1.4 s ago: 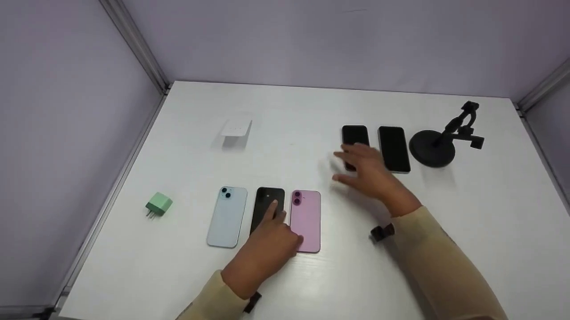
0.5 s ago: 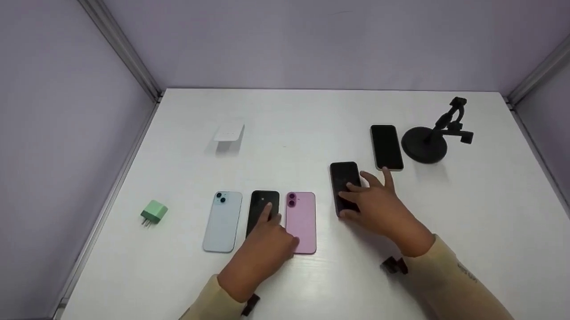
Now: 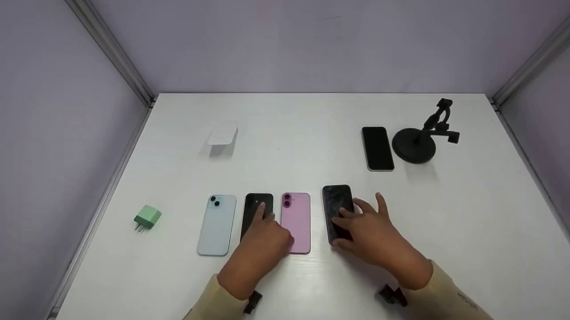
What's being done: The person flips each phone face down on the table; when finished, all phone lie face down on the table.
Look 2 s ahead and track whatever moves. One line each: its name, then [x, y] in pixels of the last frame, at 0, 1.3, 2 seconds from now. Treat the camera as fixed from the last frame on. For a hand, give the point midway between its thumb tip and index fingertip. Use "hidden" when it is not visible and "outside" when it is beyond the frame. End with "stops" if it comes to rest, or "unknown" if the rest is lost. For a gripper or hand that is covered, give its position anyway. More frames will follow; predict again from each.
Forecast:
left hand: [285, 243] [331, 238] [331, 238]
right hand: [335, 229] [350, 210] [349, 203]

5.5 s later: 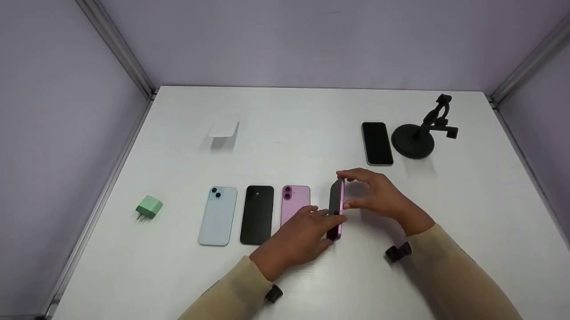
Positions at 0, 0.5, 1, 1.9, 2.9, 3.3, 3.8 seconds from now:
left hand: [341, 228] [331, 225] [326, 226] [329, 237] [330, 237] [328, 240] [326, 242]
right hand: [341, 189] [330, 194] [335, 206] [340, 213] [343, 215] [343, 217] [360, 169]

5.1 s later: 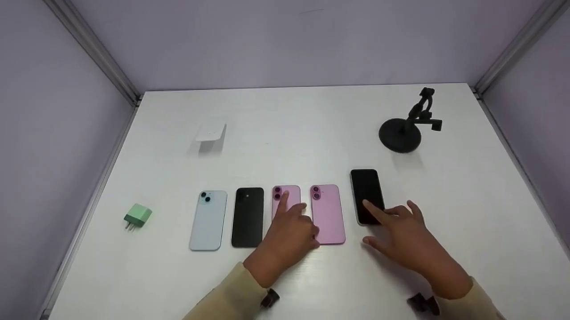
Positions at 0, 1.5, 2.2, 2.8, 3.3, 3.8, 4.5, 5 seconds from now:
mint green smartphone: [368, 196] [370, 204] [369, 204] [368, 201] [369, 200] [369, 201] [366, 201] [357, 204]
left hand: [317, 237] [365, 222] [364, 224] [363, 223] [363, 224] [367, 219] stops
right hand: [363, 218] [377, 220] [384, 191] [385, 196] [382, 205] [381, 207] [375, 202] [368, 202]

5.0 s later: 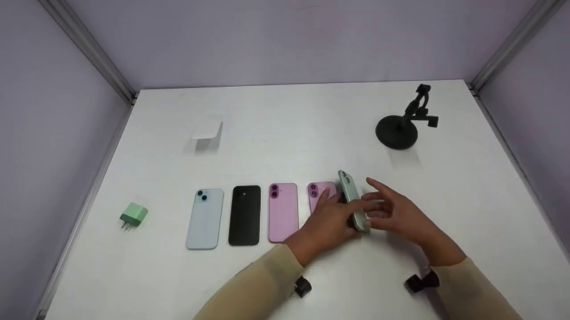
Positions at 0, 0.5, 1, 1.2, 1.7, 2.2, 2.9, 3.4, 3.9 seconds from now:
mint green smartphone: [354, 201] [357, 199] [357, 200] [358, 199] [360, 201] [365, 204] stops
left hand: [367, 215] [364, 211] [360, 210] [357, 207] [359, 212] [361, 215] [362, 217] stops
right hand: [365, 199] [366, 203] [367, 205] [369, 206] [372, 208] [377, 210] stops

